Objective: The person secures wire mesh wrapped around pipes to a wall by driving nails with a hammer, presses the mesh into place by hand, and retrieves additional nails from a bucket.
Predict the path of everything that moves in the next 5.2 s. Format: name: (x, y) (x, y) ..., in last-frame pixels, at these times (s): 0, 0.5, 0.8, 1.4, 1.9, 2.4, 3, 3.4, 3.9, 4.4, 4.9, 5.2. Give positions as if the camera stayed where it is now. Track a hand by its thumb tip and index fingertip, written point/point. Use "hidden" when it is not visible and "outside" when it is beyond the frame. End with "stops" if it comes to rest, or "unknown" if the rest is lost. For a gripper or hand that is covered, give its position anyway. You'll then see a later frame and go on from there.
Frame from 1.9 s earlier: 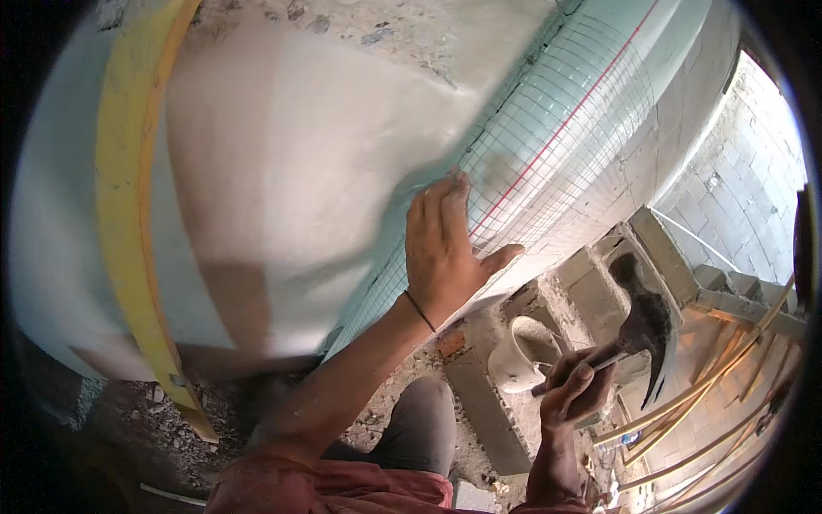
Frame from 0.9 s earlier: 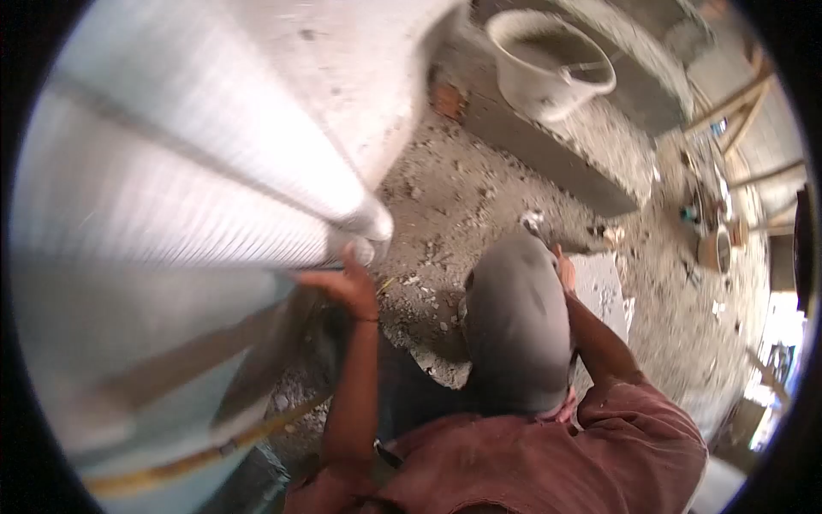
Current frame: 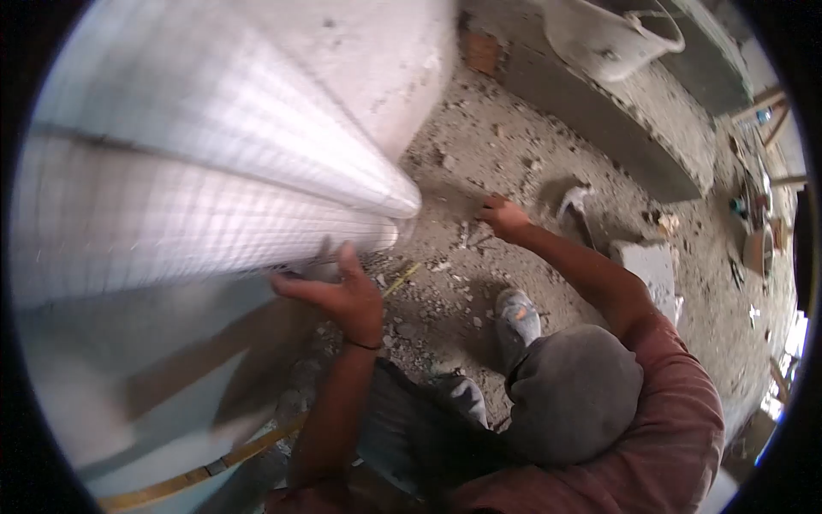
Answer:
left hand: (343, 242)/(262, 271) (379, 239)/(272, 270) (373, 210)/(279, 261) (340, 231)/(261, 241) (322, 237)/(260, 265) (316, 246)/(256, 245) (305, 251)/(249, 252) (313, 238)/(236, 245) (304, 248)/(235, 254) (185, 274)/(123, 288) (160, 284)/(92, 303) (175, 254)/(96, 288)
right hand: (483, 220)/(478, 216) (478, 220)/(476, 214) (471, 245)/(467, 237) (408, 263)/(372, 268) (282, 327)/(246, 330) (260, 272)/(225, 270) (263, 260)/(229, 267) (191, 353)/(136, 361) (114, 314)/(71, 304) (88, 324)/(41, 333) unknown

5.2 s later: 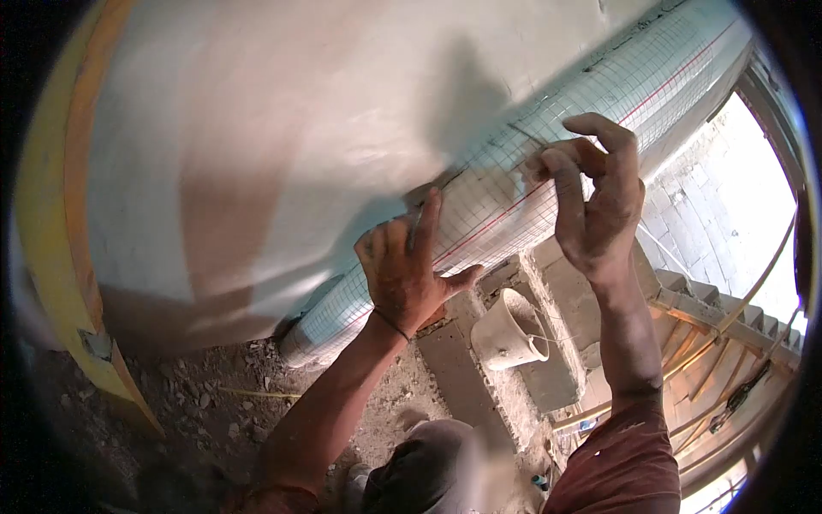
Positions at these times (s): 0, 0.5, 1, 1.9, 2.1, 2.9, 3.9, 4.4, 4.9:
metal nail: (527, 135) (479, 151) (475, 155) (456, 175) (453, 175) (455, 177) hidden hidden hidden
left hand: (478, 270)/(432, 192) (474, 273)/(430, 198) (474, 270)/(428, 200) (467, 272)/(435, 198) (466, 272)/(433, 201) (481, 268)/(436, 189) (468, 245)/(446, 193) (466, 254)/(438, 218) (459, 263)/(443, 205)
right hand: (553, 151)/(559, 135) (501, 160)/(498, 154) (491, 159)/(496, 160) (475, 180)/(479, 177) (472, 177)/(475, 175) (471, 178)/(466, 170) (457, 183)/(467, 189) (456, 190)/(461, 177) (494, 273)/(505, 258)

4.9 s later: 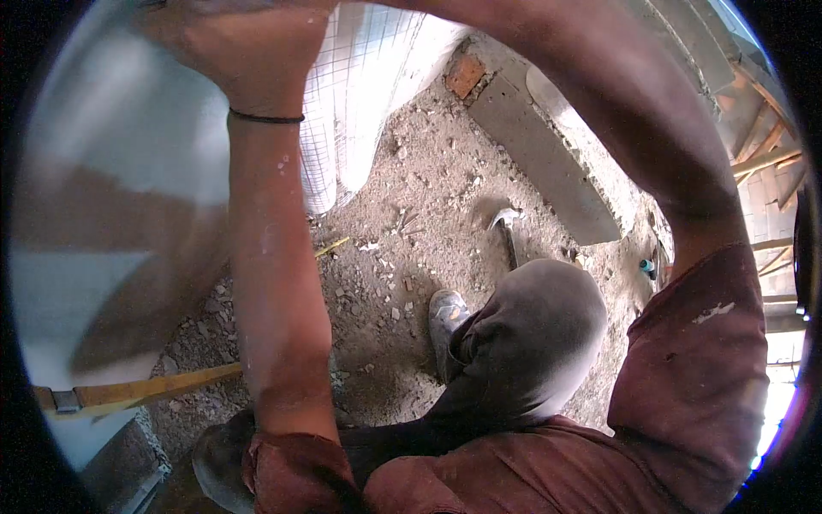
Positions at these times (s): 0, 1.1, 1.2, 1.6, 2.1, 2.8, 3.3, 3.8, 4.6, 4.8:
claw hammer: (507, 234) (627, 58) hidden hidden hidden hidden hidden outside (521, 21) (517, 163)

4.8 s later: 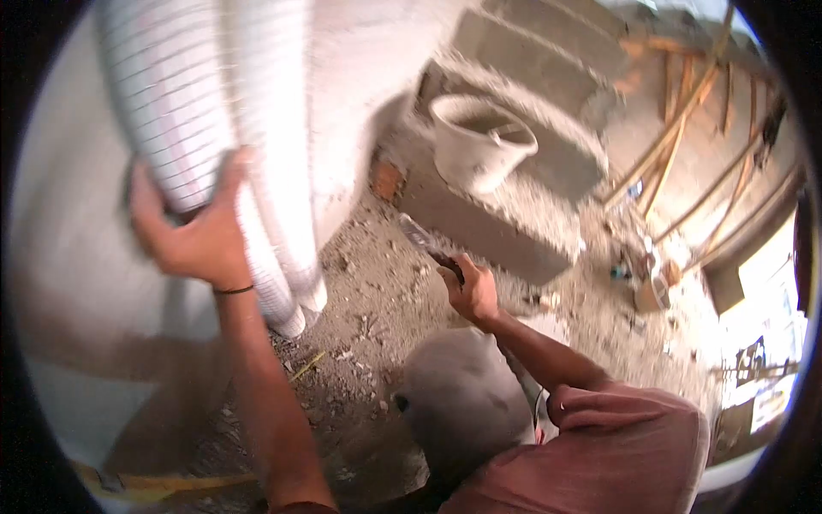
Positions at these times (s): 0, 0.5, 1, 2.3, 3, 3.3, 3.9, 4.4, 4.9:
claw hammer: (434, 251) (436, 310) stops
metal nail: hidden hidden (381, 332) (151, 279) (184, 275) (184, 277) (186, 282) (196, 258) (195, 249)
left hand: (233, 151)/(148, 155) (201, 163)/(154, 189) (215, 170)/(182, 186) (268, 242)/(203, 261) (264, 246)/(200, 266) (257, 243)/(212, 256) (254, 246)/(207, 260) (254, 244)/(217, 249) (258, 239)/(197, 251)
right hand: (444, 272)/(450, 260) (454, 329)/(456, 322) (390, 332)/(392, 331) (162, 272)/(149, 280) (188, 261)/(181, 269) (199, 291)/(188, 282) (208, 295)/(193, 282) (219, 287)/(195, 275) (360, 273)/(339, 278)

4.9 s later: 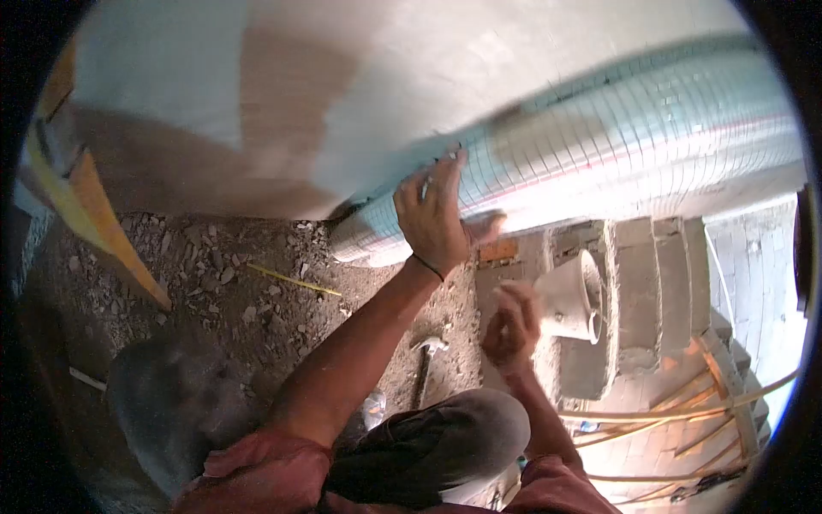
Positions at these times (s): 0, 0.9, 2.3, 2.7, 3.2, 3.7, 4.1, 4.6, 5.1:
claw hammer: (425, 364) (480, 326) (452, 222) (461, 239) (457, 241) (462, 214) (460, 207) (461, 206) (457, 221)
left hand: (508, 216)/(457, 149) (511, 218)/(458, 151) (503, 213)/(454, 150) (494, 233)/(456, 174) (494, 215)/(449, 169) (489, 222)/(447, 175) (487, 218)/(441, 176) (479, 220)/(436, 171) (471, 214)/(436, 179)
right hand: (502, 308)/(493, 296) (472, 353)/(477, 349) (498, 264)/(511, 236) (504, 272)/(514, 248) (492, 269)/(509, 243) (484, 256)/(497, 233) (484, 256)/(500, 231) stops

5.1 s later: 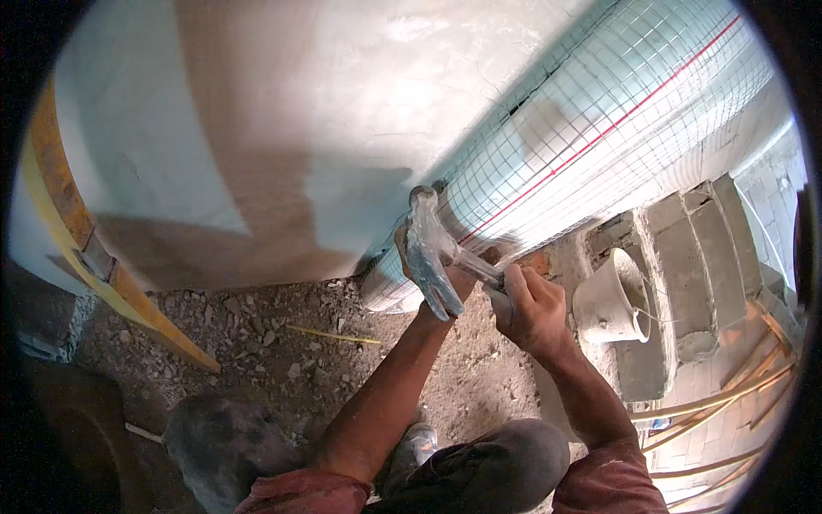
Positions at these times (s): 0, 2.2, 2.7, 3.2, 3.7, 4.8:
claw hammer: (460, 257) (505, 415) (505, 415) (505, 415) hidden hidden

